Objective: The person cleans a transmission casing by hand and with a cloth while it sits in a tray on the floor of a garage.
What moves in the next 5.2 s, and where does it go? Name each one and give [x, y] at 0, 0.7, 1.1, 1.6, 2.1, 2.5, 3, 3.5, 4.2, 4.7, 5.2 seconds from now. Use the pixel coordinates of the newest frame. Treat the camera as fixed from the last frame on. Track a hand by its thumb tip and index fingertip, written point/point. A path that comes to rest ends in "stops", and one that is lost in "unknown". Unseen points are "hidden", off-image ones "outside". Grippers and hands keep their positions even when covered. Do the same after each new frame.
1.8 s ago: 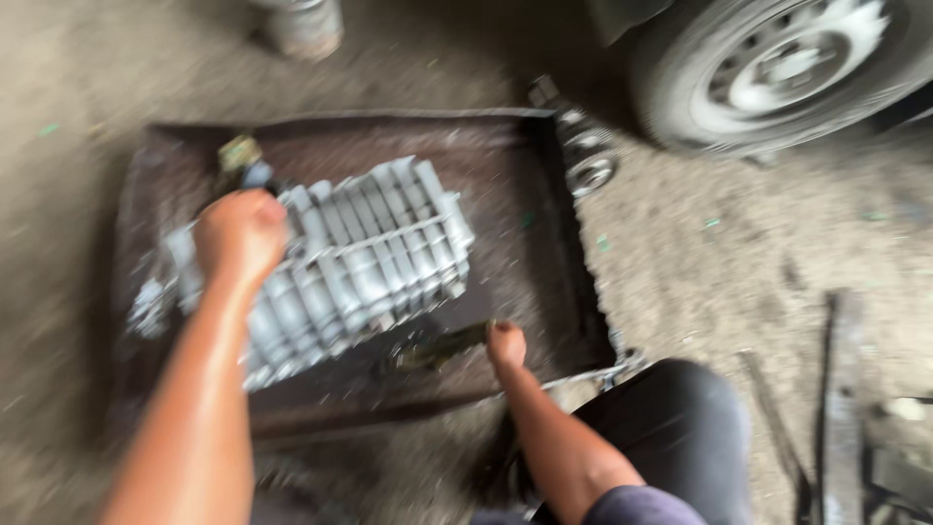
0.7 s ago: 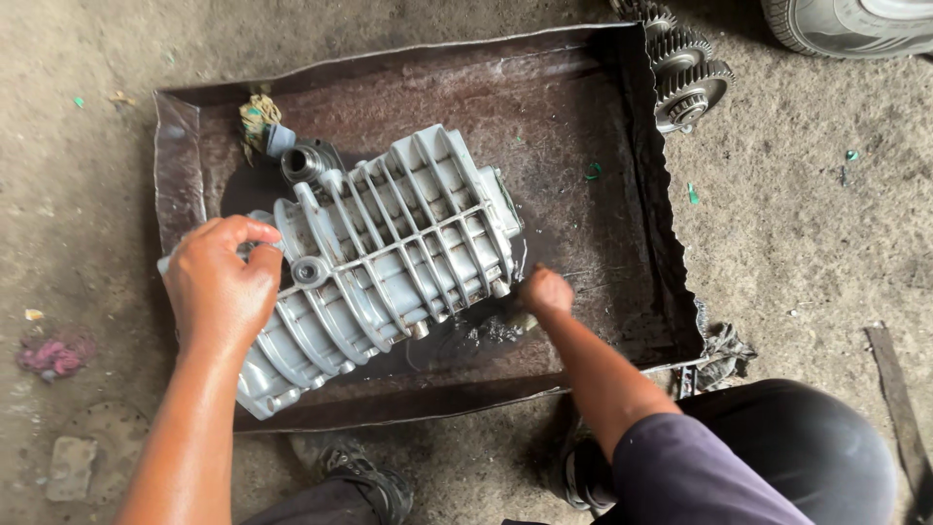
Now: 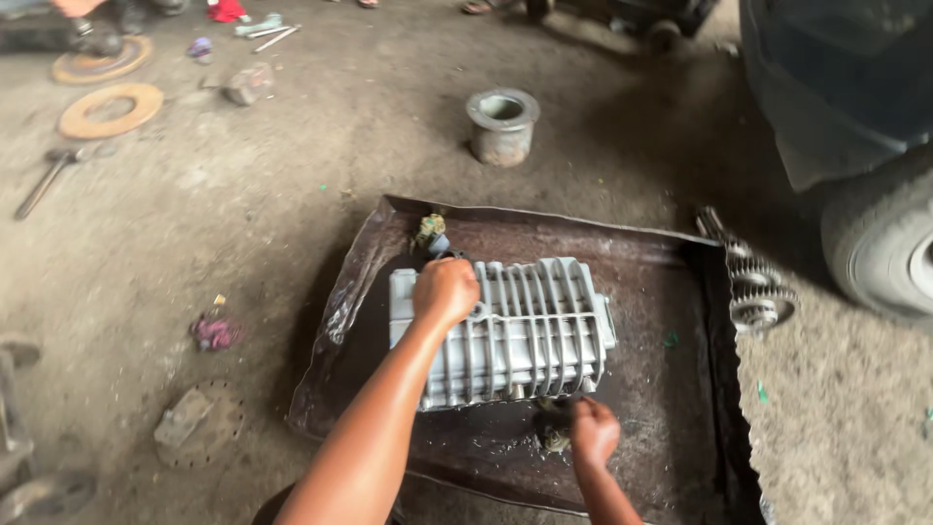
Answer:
dirty olive-green cloth: [553, 427] [497, 406] [494, 377] [481, 402] [486, 397] [488, 387] [484, 402] [493, 380] [495, 381] [476, 365] [473, 365]
left hand: [466, 278]/[471, 281] [443, 253]/[445, 256] [427, 248]/[431, 248] [429, 255]/[431, 253] [428, 256]/[434, 256] [426, 253]/[429, 251] [423, 257]/[427, 251] [426, 259]/[429, 252] [418, 250]/[416, 244] [408, 237]/[410, 232] [405, 234]/[403, 223]
right hand: [580, 403]/[585, 400] [512, 381]/[501, 362] [500, 333]/[493, 322] [489, 356]/[484, 336] [497, 377]/[490, 366] [493, 361]/[496, 348] [505, 382]/[491, 353] [489, 374]/[496, 347] [488, 364]/[493, 333] [480, 364]/[482, 329] [480, 357]/[481, 320]

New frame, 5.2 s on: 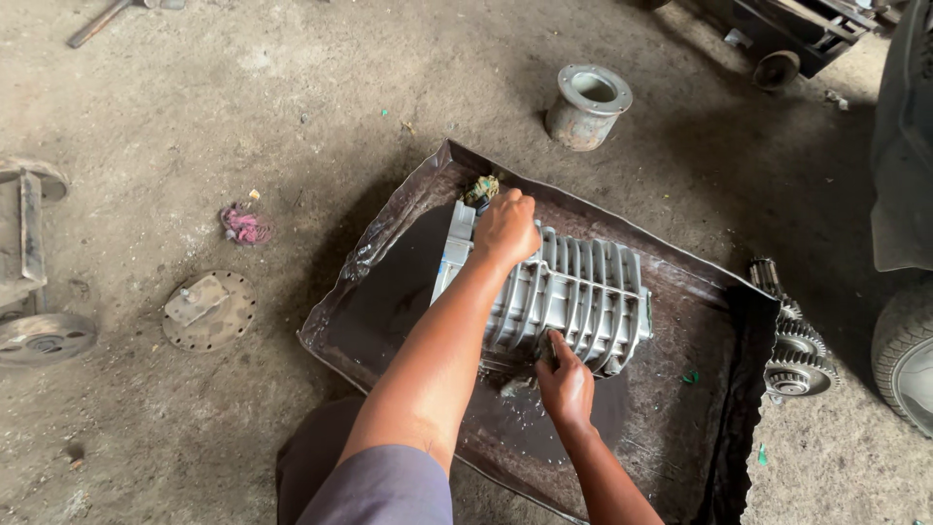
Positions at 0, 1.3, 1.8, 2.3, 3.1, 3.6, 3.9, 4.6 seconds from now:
dirty olive-green cloth: [532, 367] [553, 412] [582, 410] [574, 418] [565, 420] [553, 426] [548, 423] [543, 421]
left hand: [524, 224]/[525, 213] [547, 292]/[537, 294] [546, 302]/[537, 301] [544, 303]/[535, 302] [545, 299]/[533, 299] [538, 299]/[532, 303] stops
right hand: [542, 363]/[555, 330] [566, 403]/[569, 384] [587, 418]/[596, 397] [584, 407]/[595, 405] [584, 396]/[567, 407] [579, 397]/[572, 401] [585, 393]/[569, 403] [576, 398]/[567, 405]

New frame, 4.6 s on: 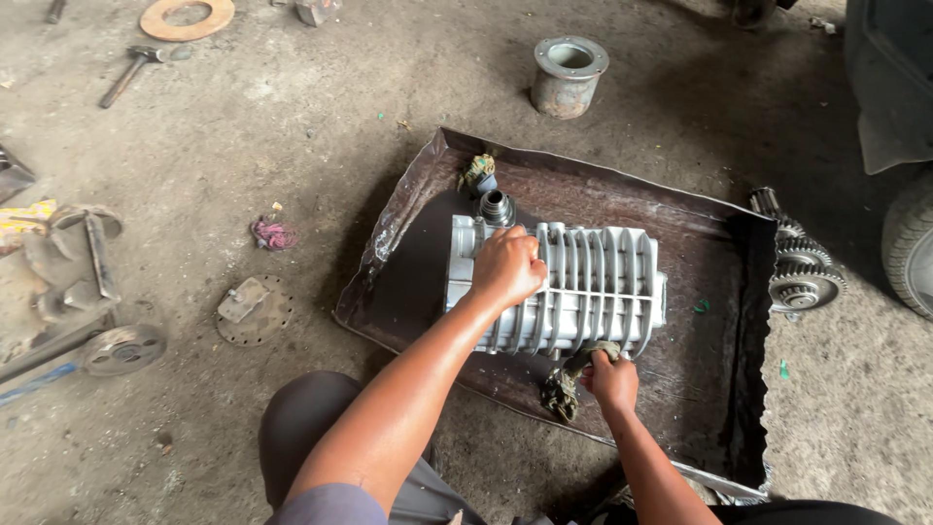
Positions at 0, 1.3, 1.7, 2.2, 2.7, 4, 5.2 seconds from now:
dirty olive-green cloth: [570, 378] [568, 380] [568, 381] [575, 380] [569, 375] [534, 367] [561, 408]
left hand: [534, 261]/[528, 267] [534, 268]/[524, 268] [536, 264]/[528, 267] [536, 254]/[532, 257] [537, 252]/[533, 257] [494, 214]/[494, 221] [519, 253]/[512, 258]
right hand: [598, 351]/[591, 360] [603, 348]/[588, 363] [609, 347]/[583, 359] [601, 345]/[611, 365] [596, 347]/[588, 361] [578, 345]/[574, 351] [582, 369]/[593, 382]

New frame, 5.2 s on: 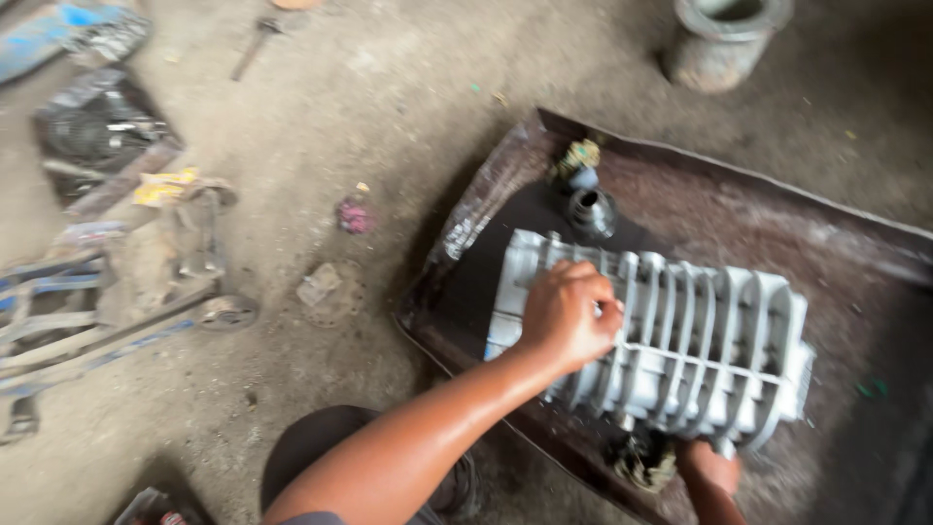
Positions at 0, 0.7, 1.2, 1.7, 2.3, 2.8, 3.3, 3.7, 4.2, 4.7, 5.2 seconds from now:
dirty olive-green cloth: [650, 461] [692, 442] hidden hidden [653, 423] [665, 443] [672, 432] [663, 427] [661, 441] [662, 438] [672, 432]
left hand: [614, 304]/[603, 309] [619, 295]/[613, 298] [636, 297]/[652, 284] [617, 281]/[638, 262] [623, 297]/[630, 285] [626, 298]/[630, 289] [633, 307]/[632, 298] [634, 307]/[629, 301] [633, 302]/[629, 298] stops
right hand: [687, 424]/[700, 440] [782, 426]/[791, 433] [685, 372]/[695, 374] [660, 373]/[671, 375] [680, 406]/[692, 396] [706, 398]/[724, 389] [699, 402]/[733, 375] [687, 419]/[729, 389] [705, 412]/[716, 401] [695, 421]/[712, 411] [710, 412]/[720, 402]

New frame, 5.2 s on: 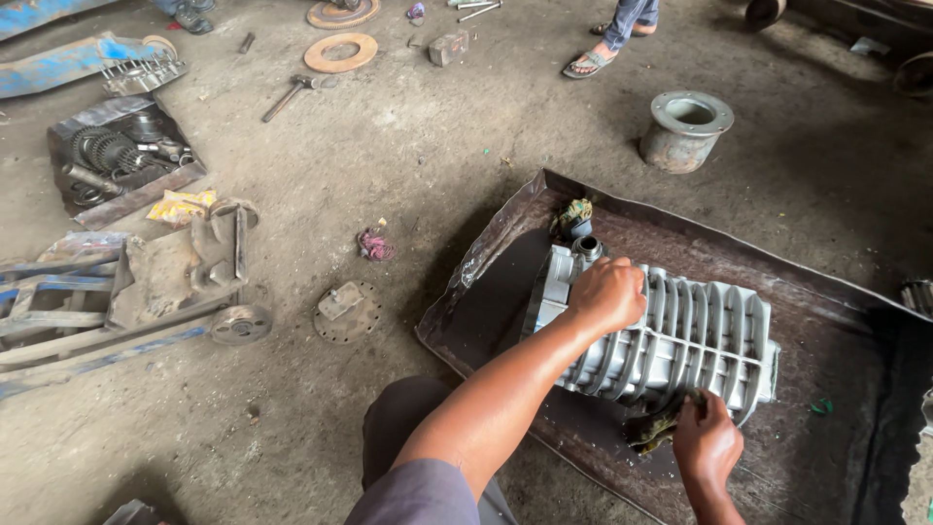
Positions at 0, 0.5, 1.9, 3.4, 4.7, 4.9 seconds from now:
dirty olive-green cloth: [659, 424] [655, 421] [670, 424] [674, 439] [676, 439] [680, 431]
right hand: [689, 403]/[696, 397] [692, 405]/[701, 394] [684, 413]/[705, 394] [698, 425]/[701, 409] [702, 430]/[703, 417] [694, 426]/[702, 418]

